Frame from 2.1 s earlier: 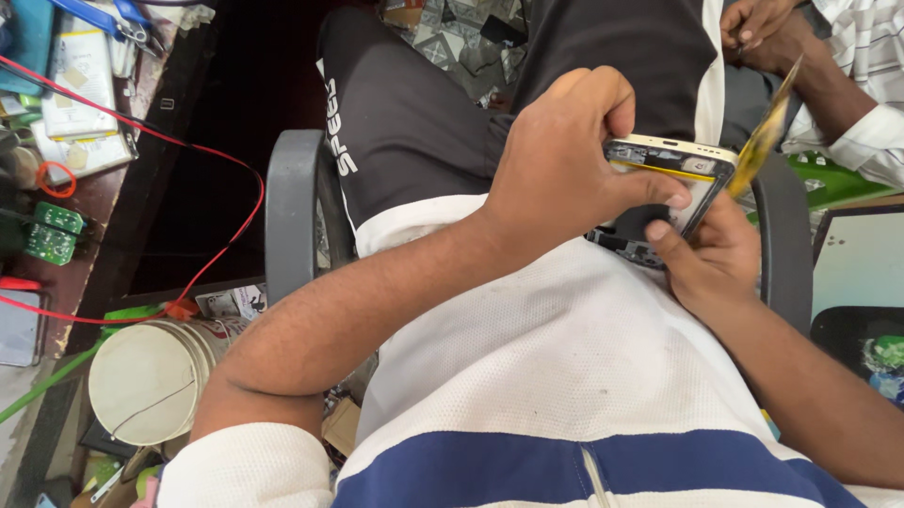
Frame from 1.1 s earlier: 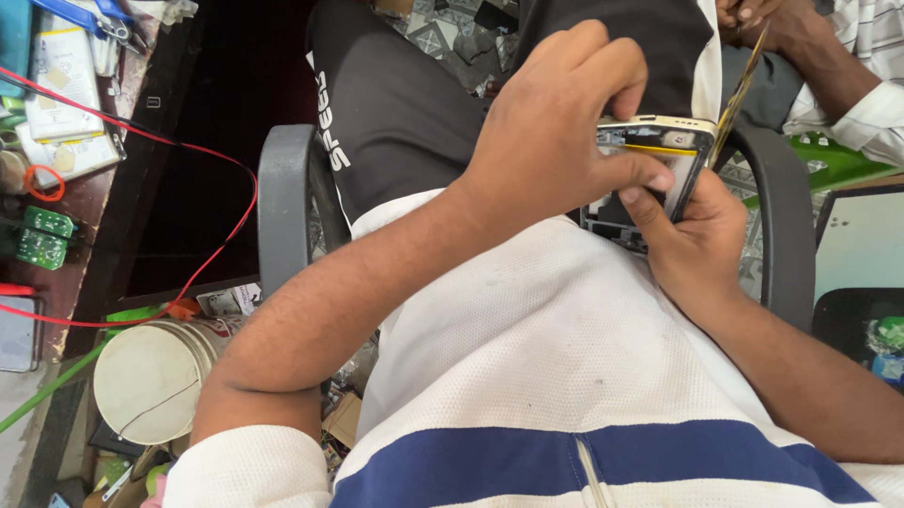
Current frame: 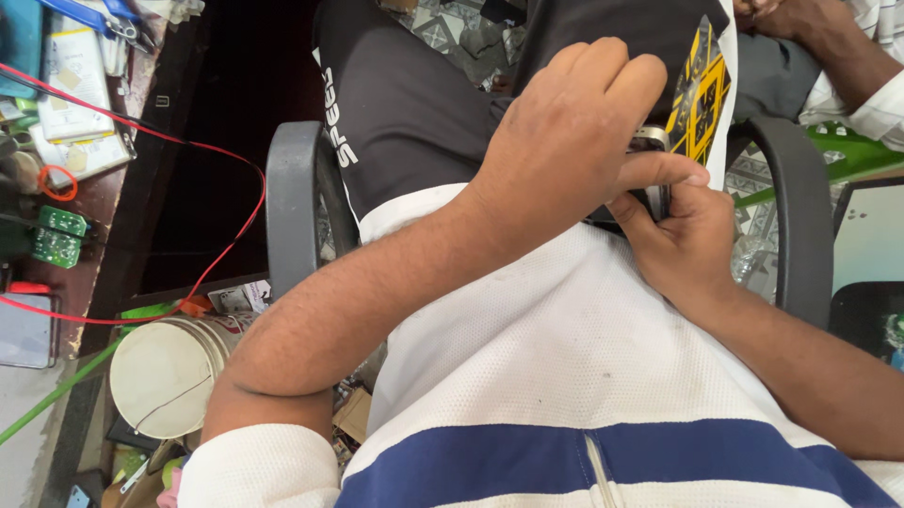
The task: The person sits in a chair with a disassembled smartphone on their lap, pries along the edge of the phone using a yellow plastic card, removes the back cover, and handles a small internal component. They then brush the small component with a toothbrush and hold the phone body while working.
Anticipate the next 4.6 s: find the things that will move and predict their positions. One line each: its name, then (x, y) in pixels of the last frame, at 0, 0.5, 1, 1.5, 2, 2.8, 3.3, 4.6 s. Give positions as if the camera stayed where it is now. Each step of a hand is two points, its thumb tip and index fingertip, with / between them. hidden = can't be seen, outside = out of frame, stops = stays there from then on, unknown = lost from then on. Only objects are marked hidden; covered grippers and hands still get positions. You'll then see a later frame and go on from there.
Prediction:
opened smartphone body: (646, 176) (642, 179) (630, 159) (592, 165) (600, 153) (578, 179) (592, 182) (634, 203)
gold-edged phone back frame: (650, 162) (644, 162) (633, 147) (595, 154) (601, 149) (579, 175) (593, 177) (635, 200)
yellow patterned plastic card: (699, 99) (692, 99) (687, 88) (659, 85) (636, 62) (606, 84) (633, 92) (617, 108)
left hand: (690, 174)/(631, 108) (691, 170)/(631, 125) (667, 140)/(624, 94) (625, 115)/(574, 84) (583, 155)/(515, 102) (567, 169)/(539, 147) (571, 189)/(572, 155) (592, 204)/(603, 159)
right hand: (612, 190)/(614, 185) (605, 197)/(617, 189) (599, 181)/(612, 167) (571, 170)/(582, 144) (604, 163)/(610, 124) (586, 190)/(608, 170) (583, 211)/(606, 175) (644, 212)/(669, 170)

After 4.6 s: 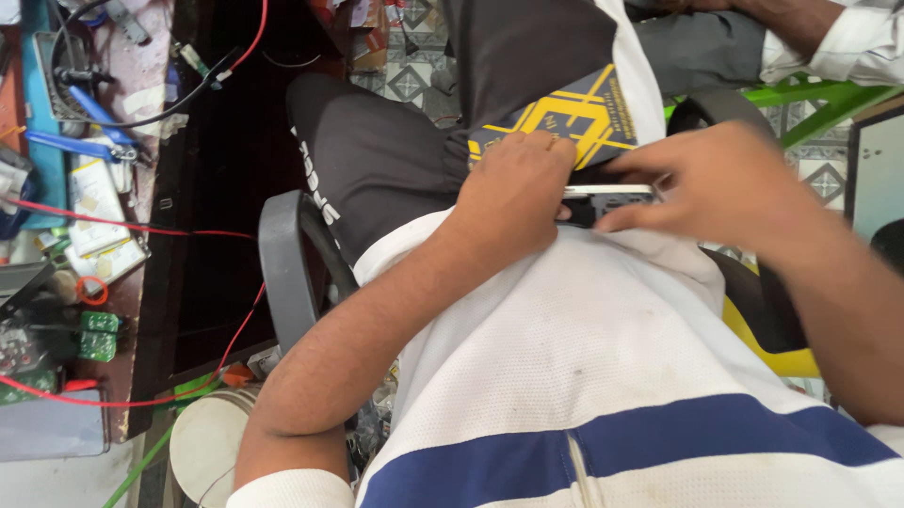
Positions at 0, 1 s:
opened smartphone body: (600, 206) (582, 212)
gold-edged phone back frame: (600, 203) (582, 212)
yellow patterned plastic card: (562, 124) (670, 105)
left hand: (562, 214)/(560, 172) (520, 205)/(510, 193)
right hand: (609, 213)/(626, 169) (660, 159)/(656, 115)

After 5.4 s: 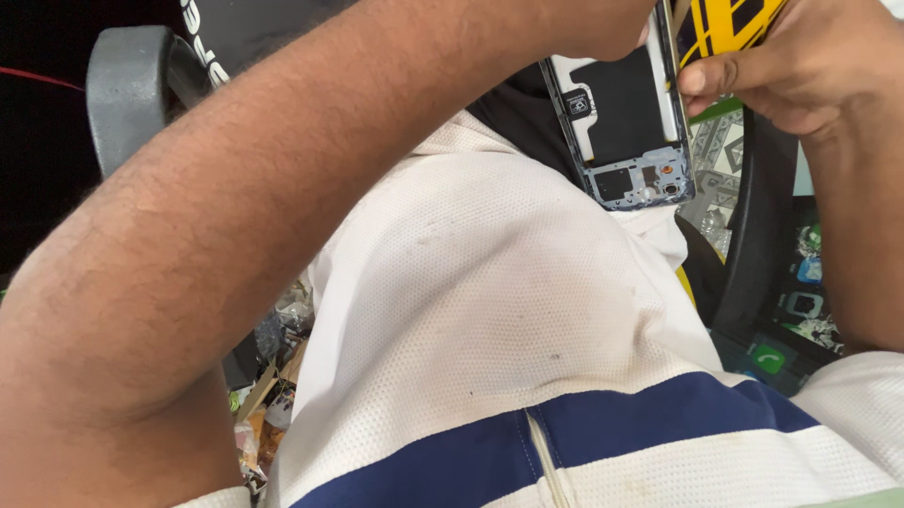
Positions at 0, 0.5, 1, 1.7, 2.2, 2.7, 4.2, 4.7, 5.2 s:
opened smartphone body: hidden hidden hidden (622, 144) (581, 30) (489, 41) (542, 52) (593, 28) (594, 23)
gold-edged phone back frame: hidden hidden hidden (622, 144) (581, 30) (489, 41) (542, 52) (593, 28) (594, 23)
yellow patterned plastic card: (727, 25) (731, 36) (704, 23) (796, 45) (827, 71) (640, 126) outside outside outside
right hand: (671, 68)/(672, 35) (672, 66)/(659, 42) (682, 11)/(673, 19) (809, 32)/(825, 22) (802, 110)/(829, 65) (595, 186)/(594, 158) outside outside (729, 2)/outside

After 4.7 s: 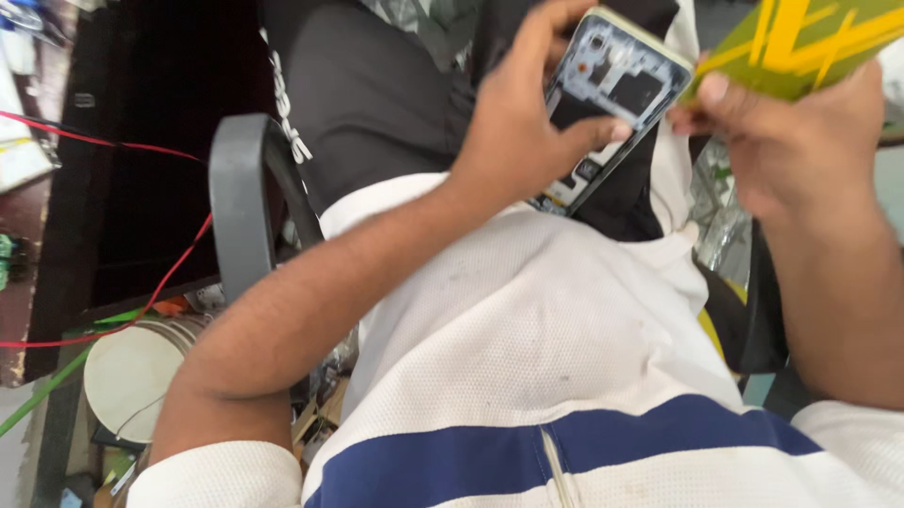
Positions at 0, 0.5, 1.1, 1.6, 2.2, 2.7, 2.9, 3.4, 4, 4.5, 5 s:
opened smartphone body: (600, 113) (593, 117) (581, 117) (582, 100) (576, 106) (580, 106) (564, 94) (587, 176) (587, 194) (595, 192) (598, 197)
gold-edged phone back frame: (600, 113) (593, 117) (581, 117) (582, 100) (576, 106) (580, 106) (564, 94) (587, 176) (587, 194) (595, 192) (598, 197)
yellow patterned plastic card: (798, 40) (840, 37) (843, 29) (863, 20) (874, 9) (889, 5) (841, 14) (746, 74) (731, 98) (680, 82) (651, 91)
left hand: (619, 119)/(581, 28) (589, 120)/outside (580, 115)/(600, 18) (580, 108)/outside (581, 105)/outside (588, 105)/outside (561, 102)/outside (553, 176)/(593, 150) (553, 196)/(575, 165) (552, 187)/(578, 159) (552, 203)/(554, 178)
right hand: (707, 87)/(739, 46) (711, 93)/(703, 70) (692, 89)/(691, 70) (693, 87)/(691, 65) (689, 75)/(713, 50) (690, 70)/(719, 40) (671, 78)/(688, 53) (642, 154)/(654, 133) (642, 165)/(657, 138) (639, 160)/(648, 141) (648, 178)/(663, 166)

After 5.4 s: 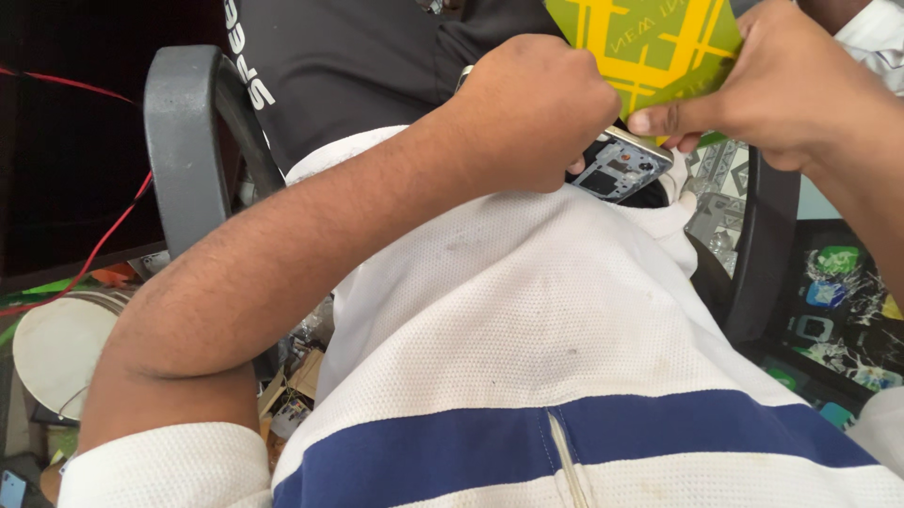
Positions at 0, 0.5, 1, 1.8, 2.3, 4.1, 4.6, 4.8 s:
opened smartphone body: (610, 162) (609, 154) (623, 167) (623, 175) (617, 177) outside outside outside
gold-edged phone back frame: (610, 162) (609, 154) (623, 167) (623, 175) (617, 177) outside outside outside
yellow patterned plastic card: (650, 42) (712, 39) (733, 65) (739, 55) (765, 76) hidden hidden hidden
left hand: (563, 165)/(561, 134) (582, 159)/(570, 109) (597, 142)/(614, 102) (587, 162)/(599, 114) (589, 173)/(580, 125) outside outside outside
right hand: (642, 124)/(647, 94) (670, 123)/(679, 93) (687, 149)/(684, 114) (675, 154)/(681, 112) (681, 178)/(697, 140) outside outside outside

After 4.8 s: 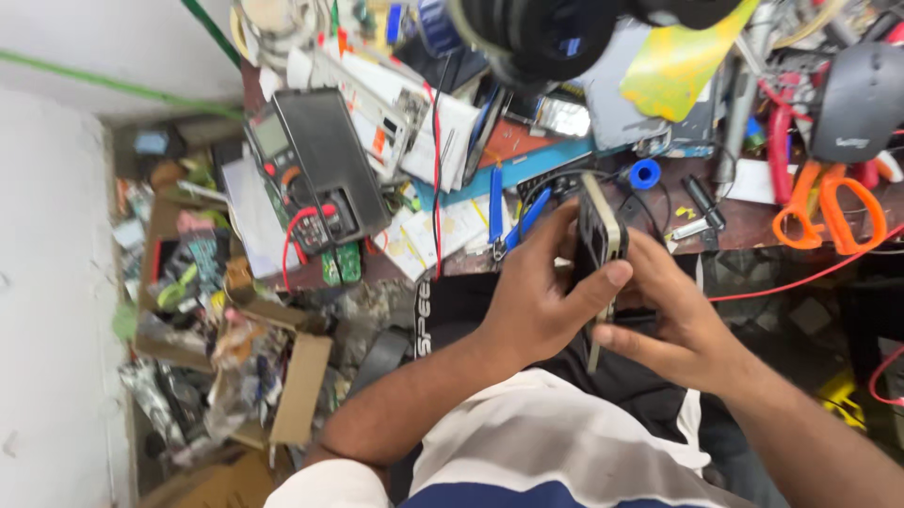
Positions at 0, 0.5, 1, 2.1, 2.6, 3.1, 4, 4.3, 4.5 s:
opened smartphone body: (605, 261) (601, 318) (606, 329) (587, 439) (584, 436) (580, 421) (577, 431) stops
gold-edged phone back frame: (597, 257) (575, 333) (577, 353) (570, 429) (566, 430) (569, 422) (564, 436) stops
left hand: (616, 273)/(592, 209) (585, 310)/(591, 282) (585, 340)/(591, 292) (557, 428)/(548, 377) (563, 435)/(548, 376) (545, 415)/(547, 363) (545, 431)/(527, 391) (541, 442)/(533, 381) (540, 445)/(526, 381)
right hand: (596, 331)/(598, 236) (594, 370)/(605, 286) (610, 373)/(625, 308) (597, 444)/(587, 414) (595, 444)/(585, 418) (592, 427)/(575, 399) (583, 446)/(569, 422) (583, 452)/(575, 431) (588, 454)/(574, 430)

